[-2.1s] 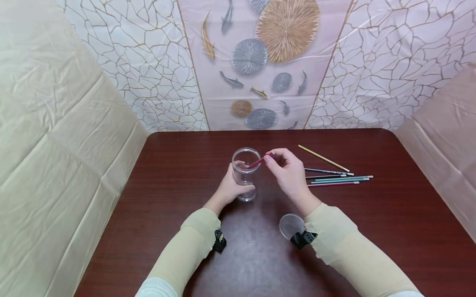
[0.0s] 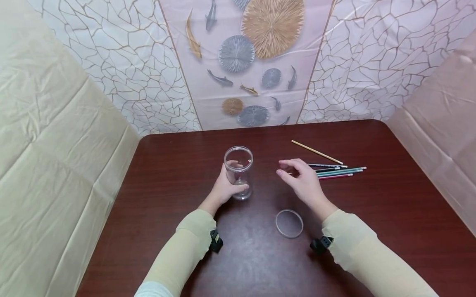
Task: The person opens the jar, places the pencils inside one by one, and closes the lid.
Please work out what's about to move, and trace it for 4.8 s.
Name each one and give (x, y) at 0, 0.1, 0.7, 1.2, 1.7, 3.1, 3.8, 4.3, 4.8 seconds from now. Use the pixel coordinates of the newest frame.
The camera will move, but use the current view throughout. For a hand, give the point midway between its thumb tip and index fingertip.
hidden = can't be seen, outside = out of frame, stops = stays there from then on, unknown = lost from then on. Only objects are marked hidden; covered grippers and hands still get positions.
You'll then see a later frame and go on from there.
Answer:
pink-red striped pencil: (326, 177) (326, 177) (326, 177) (326, 177) (326, 177) (326, 180) (328, 187) (328, 189) (323, 185)
right hand: (283, 167) (285, 170) (303, 177) (311, 180) (317, 179) (318, 183) (317, 187) (317, 185) (312, 180)

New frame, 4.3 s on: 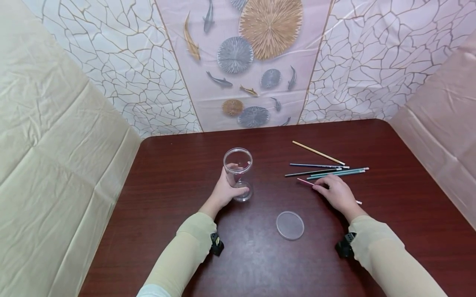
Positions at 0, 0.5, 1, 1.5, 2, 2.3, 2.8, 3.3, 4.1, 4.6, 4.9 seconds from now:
pink-red striped pencil: (329, 191) (323, 187) (317, 174) (308, 161) (304, 158) (302, 152) (296, 142) (289, 142) (277, 146) (270, 148) (267, 149)
right hand: (318, 186) (313, 181) (312, 169) (309, 156) (307, 145) (307, 139) (309, 131) (302, 131) (291, 135) (286, 136) (283, 137)

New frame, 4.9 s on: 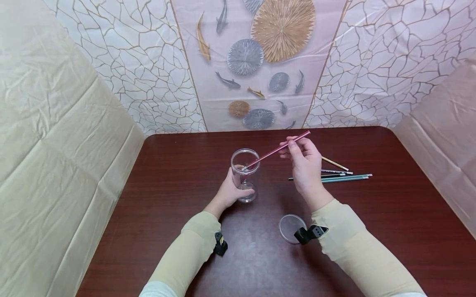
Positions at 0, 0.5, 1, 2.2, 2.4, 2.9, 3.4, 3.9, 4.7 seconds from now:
pink-red striped pencil: (275, 151) (273, 153) (269, 154) (259, 159) (257, 161) (255, 164) (249, 172) stops
right hand: (293, 140) (293, 140) (291, 138) (272, 147) (270, 149) (266, 151) (267, 150) (271, 151) (281, 155)

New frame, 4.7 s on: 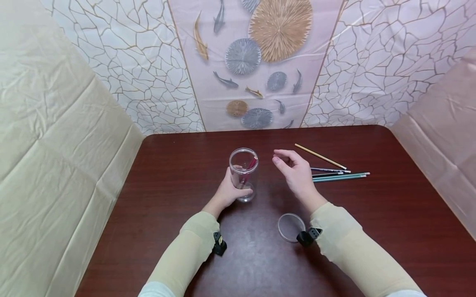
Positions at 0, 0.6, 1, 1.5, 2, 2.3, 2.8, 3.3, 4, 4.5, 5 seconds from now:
teal pencil: (338, 178) (338, 178) (338, 178) (338, 178) (338, 178) (338, 178) (338, 178) (338, 178) (341, 183) (334, 178) (332, 168)
right hand: (279, 155) (297, 161) (307, 165) (315, 169) (323, 172) (327, 176) (328, 179) (329, 180) (328, 183) (324, 174) (331, 161)

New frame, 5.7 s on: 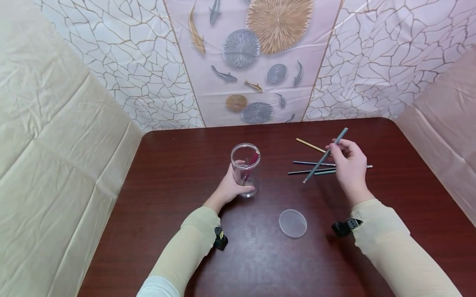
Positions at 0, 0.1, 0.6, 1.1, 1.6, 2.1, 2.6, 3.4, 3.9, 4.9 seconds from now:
teal pencil: (325, 156) (325, 154) (325, 146) (321, 139) (317, 133) (300, 138) (277, 146) (268, 151) (262, 154) (255, 158)
right hand: (335, 142) (334, 141) (341, 133) (342, 127) (339, 123) (323, 127) (295, 135) (289, 134) (288, 133) (277, 140)

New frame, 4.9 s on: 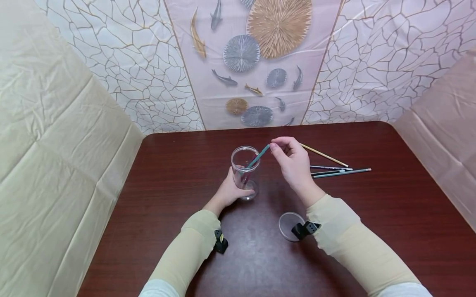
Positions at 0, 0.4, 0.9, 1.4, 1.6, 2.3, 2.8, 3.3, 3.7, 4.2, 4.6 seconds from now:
teal pencil: (255, 161) (250, 173) stops
right hand: (277, 143) (281, 144) (289, 146) (298, 151) (302, 153) (319, 164) (321, 169) (320, 173) (321, 174) (321, 177) (321, 180)

